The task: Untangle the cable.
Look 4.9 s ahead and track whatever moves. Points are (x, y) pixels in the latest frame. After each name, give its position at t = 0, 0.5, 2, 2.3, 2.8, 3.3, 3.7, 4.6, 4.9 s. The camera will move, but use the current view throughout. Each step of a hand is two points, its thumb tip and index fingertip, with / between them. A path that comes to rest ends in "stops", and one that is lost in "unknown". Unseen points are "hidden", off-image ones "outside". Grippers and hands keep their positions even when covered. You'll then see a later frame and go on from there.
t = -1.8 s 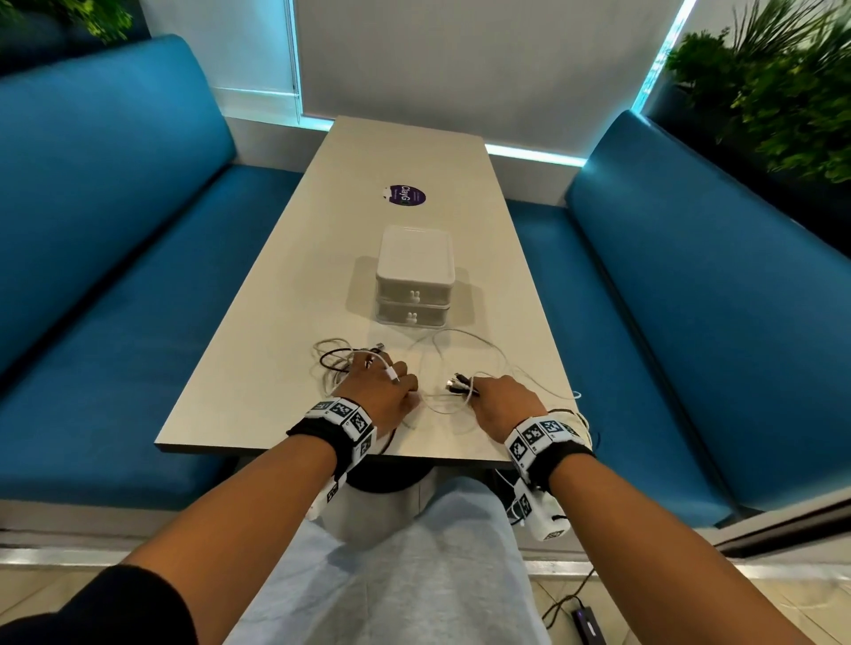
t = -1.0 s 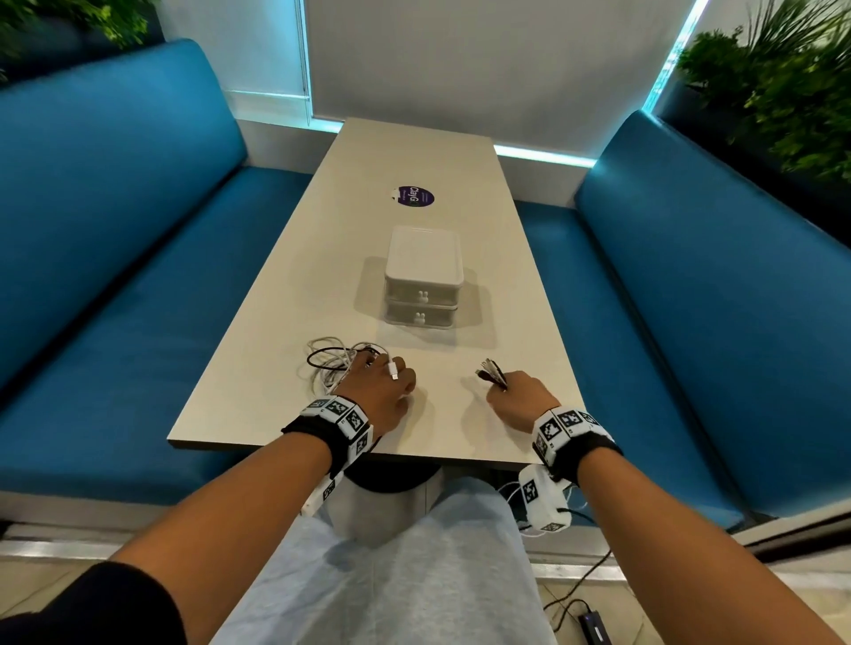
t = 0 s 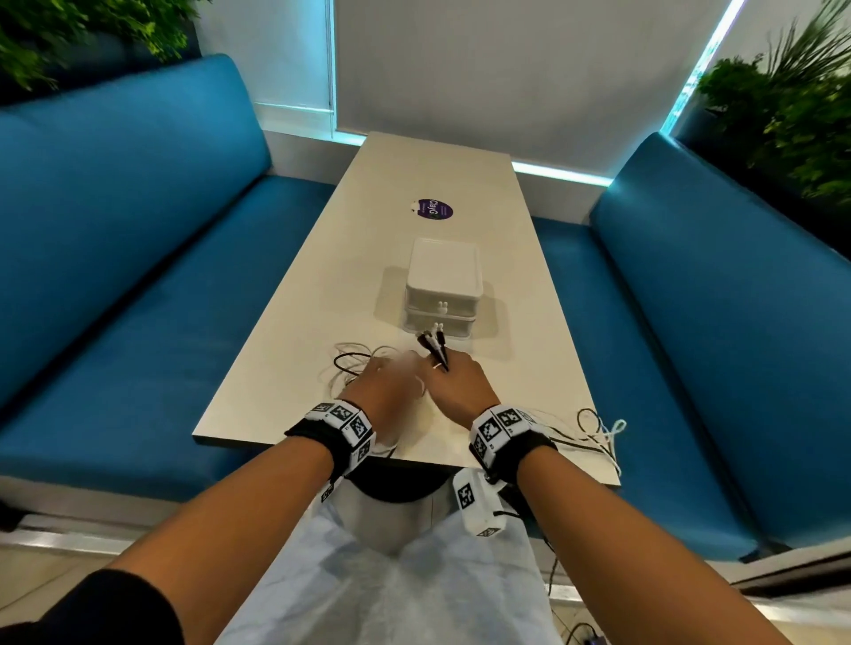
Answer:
bunch of black and white cables: (435, 350) (464, 358) (481, 367) (497, 369) (514, 363) (457, 388) (522, 389) (496, 385) (555, 382)
white charging cable: (415, 379) (417, 358) (460, 381) (470, 399) (480, 416) (447, 399) (480, 409) (465, 395) (492, 401)
black charging cable: (348, 360) (365, 352) (393, 365) (419, 377) (421, 378) (402, 368) (424, 378) stops
white charging cable: (352, 350) (326, 373) (314, 385) (314, 385) (314, 385) (314, 385) (324, 357) (344, 352) (369, 348)
left hand: (398, 410)/(408, 396) (377, 410)/(392, 408) (464, 383)/(464, 379) (451, 399)/(445, 402) (432, 415)/(436, 415) (436, 414)/(436, 417) (413, 412)/(417, 412) (426, 393)/(427, 391) (428, 392)/(418, 394)
right hand: (410, 354)/(413, 366) (444, 371)/(446, 377) (471, 376)/(472, 395) (494, 383)/(492, 395) (514, 372)/(510, 392) (454, 401)/(458, 413) (539, 401)/(538, 403) (511, 396)/(511, 393) (565, 397)/(568, 400)

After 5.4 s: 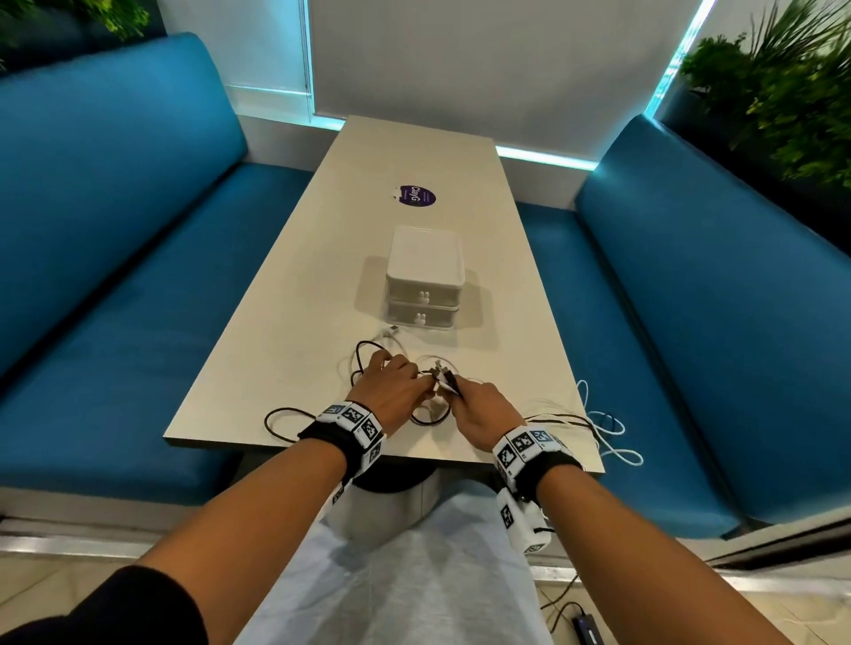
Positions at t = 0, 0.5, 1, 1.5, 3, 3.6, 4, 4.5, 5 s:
bunch of black and white cables: (448, 382) (512, 367) (454, 378) (459, 380) (483, 382) (457, 375) (491, 367) (583, 387) (524, 337)
white charging cable: (439, 366) (463, 382) (467, 357) (470, 351) (462, 386) (494, 360) (460, 377) (553, 413) (630, 401)
black charging cable: (406, 386) (413, 377) (420, 380) (418, 376) (430, 372) (441, 397) (436, 376) (413, 366) (417, 368)
white charging cable: (370, 348) (350, 343) (362, 343) (354, 343) (367, 348) (374, 353) (367, 348) (359, 335) (364, 336)
left hand: (429, 390)/(422, 385) (397, 385)/(409, 379) (419, 382)/(422, 379) (410, 377)/(410, 378) (430, 387)/(424, 381) (432, 388)/(423, 384) (425, 386)/(406, 383) (393, 385)/(387, 373) (393, 370)/(396, 361)
right hand: (447, 393)/(445, 393) (521, 382)/(522, 380) (448, 389)/(452, 398) (472, 388)/(471, 385) (500, 392)/(494, 381) (467, 385)/(467, 373) (503, 376)/(502, 369) (588, 403)/(584, 410) (522, 345)/(511, 360)

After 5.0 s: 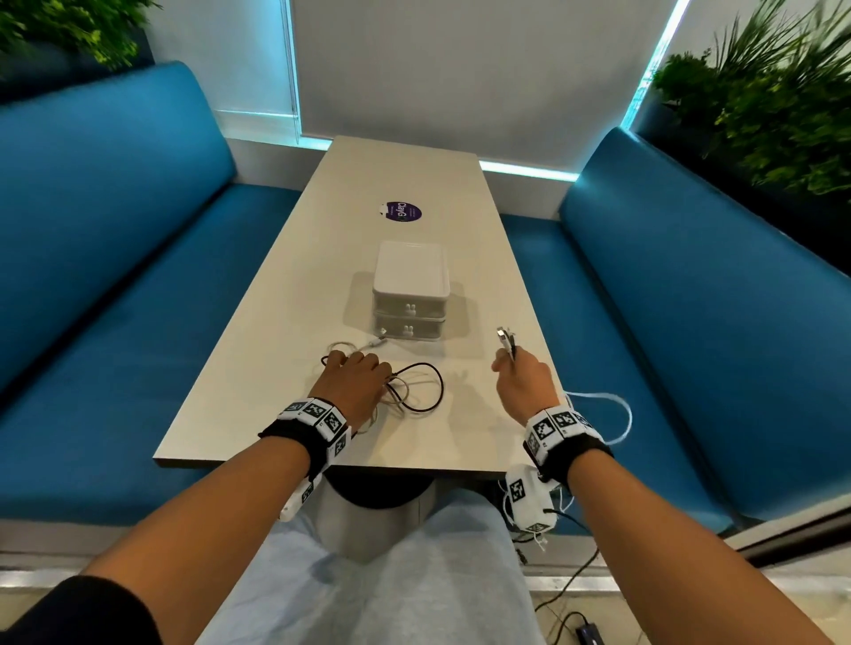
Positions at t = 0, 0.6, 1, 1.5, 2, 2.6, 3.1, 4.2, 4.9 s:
bunch of black and white cables: (508, 344) (446, 385) (439, 389) (438, 390) (442, 386) (465, 345) (474, 349) (478, 356) (507, 364)
white charging cable: (612, 403) (537, 396) (537, 396) (539, 396) (540, 395) hidden hidden hidden hidden
black charging cable: (406, 379) (396, 382) (401, 382) (399, 380) (385, 383) (426, 389) (422, 386) (372, 383) (418, 400)
left hand: (381, 382)/(384, 373) (357, 390)/(363, 396) (362, 375)/(386, 354) (357, 377)/(364, 372) (369, 311)/(380, 299) (441, 352)/(428, 352) (408, 435)/(400, 360) (403, 377)/(412, 385) (394, 393)/(395, 400)
right hand: (507, 352)/(497, 367) (450, 402)/(442, 412) (445, 404)/(443, 415) (447, 407)/(441, 417) (446, 401)/(444, 412) (452, 350)/(443, 363) (460, 356)/(461, 360) (458, 357)/(461, 380) (508, 379)/(508, 390)

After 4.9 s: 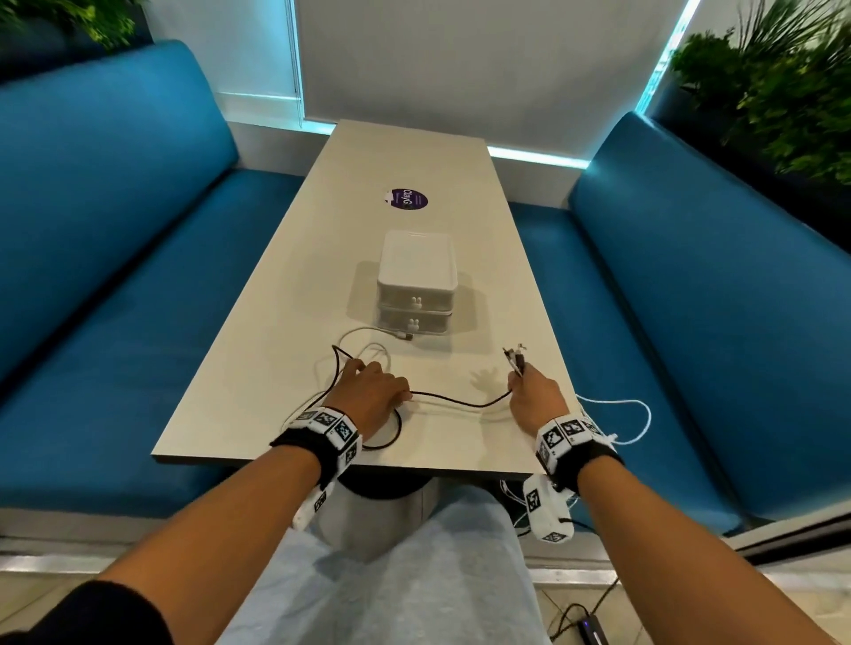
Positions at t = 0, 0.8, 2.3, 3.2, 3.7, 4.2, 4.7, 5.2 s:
bunch of black and white cables: (516, 360) (484, 382) (476, 361) (463, 366) (490, 364) (432, 386) (540, 384) (447, 373)
black charging cable: (423, 396) (423, 405) (420, 386) (444, 392) (457, 400) (495, 374) (461, 395) (441, 397)
left hand: (398, 389)/(400, 396) (411, 401)/(401, 402) (383, 426)/(394, 416) (406, 382)/(396, 380) (412, 386)/(402, 388) (414, 397)/(408, 392) (385, 398)/(390, 395) (402, 398)/(407, 395)
right hand: (517, 376)/(516, 387) (492, 394)/(496, 400) (484, 378)/(479, 368) (476, 378)/(473, 371) (493, 376)/(495, 379) (429, 399)/(431, 400) (556, 392)/(552, 397) (452, 389)/(453, 385)

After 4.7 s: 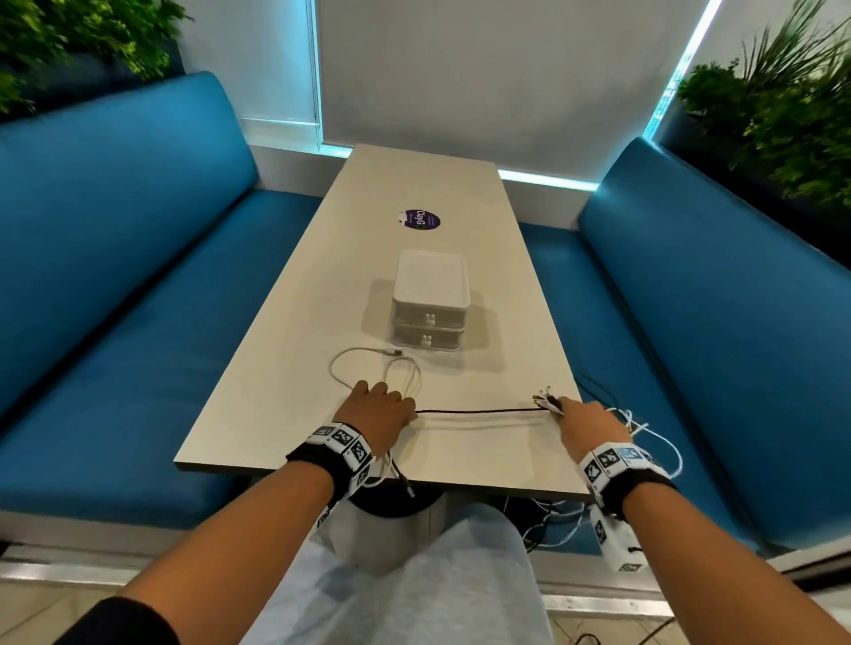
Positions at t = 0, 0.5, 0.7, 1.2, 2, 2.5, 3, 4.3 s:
bunch of black and white cables: (551, 402) (458, 388) (451, 398) (502, 376) (556, 367) (474, 400) (473, 385) (497, 359)
black charging cable: (472, 411) (453, 412) (531, 415) (475, 396) (542, 376) (534, 378) (531, 379) (524, 367)
white charging cable: (364, 363) (364, 363) (364, 363) (364, 363) (364, 363) (393, 374) (403, 512) (429, 414)
left hand: (397, 412)/(403, 409) (415, 412)/(419, 409) (429, 403)/(426, 398) (447, 406)/(436, 403) (372, 398)/(405, 383) (389, 403)/(419, 396) (421, 397)/(432, 384) (416, 403)/(406, 421)
right hand: (566, 409)/(562, 414) (464, 404)/(465, 400) (452, 413)/(448, 409) (508, 390)/(505, 380) (558, 382)/(560, 387) (477, 417)/(476, 425) (470, 396)/(463, 408) (491, 367)/(484, 372)

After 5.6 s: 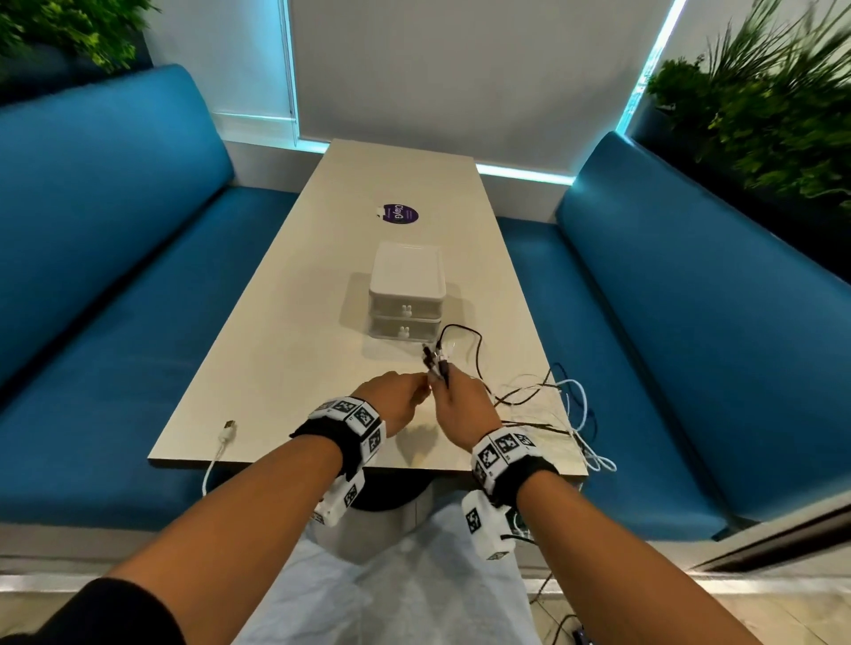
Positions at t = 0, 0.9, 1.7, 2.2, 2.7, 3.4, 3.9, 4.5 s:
bunch of black and white cables: (437, 364) (469, 371) (486, 380) (426, 372) (474, 365) (426, 381) (422, 392) (395, 359)
black charging cable: (477, 352) (493, 345) (490, 341) (476, 351) (490, 336) (479, 350) (476, 354) (470, 341)
white charging cable: (219, 452) (411, 385) (430, 391) (414, 382) (436, 389) (498, 359) (495, 360) (356, 414)
left hand: (417, 394)/(420, 400) (397, 388)/(394, 398) (387, 381)/(380, 398) (404, 381)/(406, 391) (398, 387)/(387, 405) (432, 353)/(417, 370) (425, 358)/(405, 381) (380, 330)/(362, 361)
right hand: (434, 376)/(432, 383) (478, 388)/(477, 385) (495, 391)/(498, 390) (426, 383)/(422, 389) (481, 377)/(482, 377) (412, 388)/(417, 402) (411, 410)/(404, 414) (413, 378)/(419, 379)

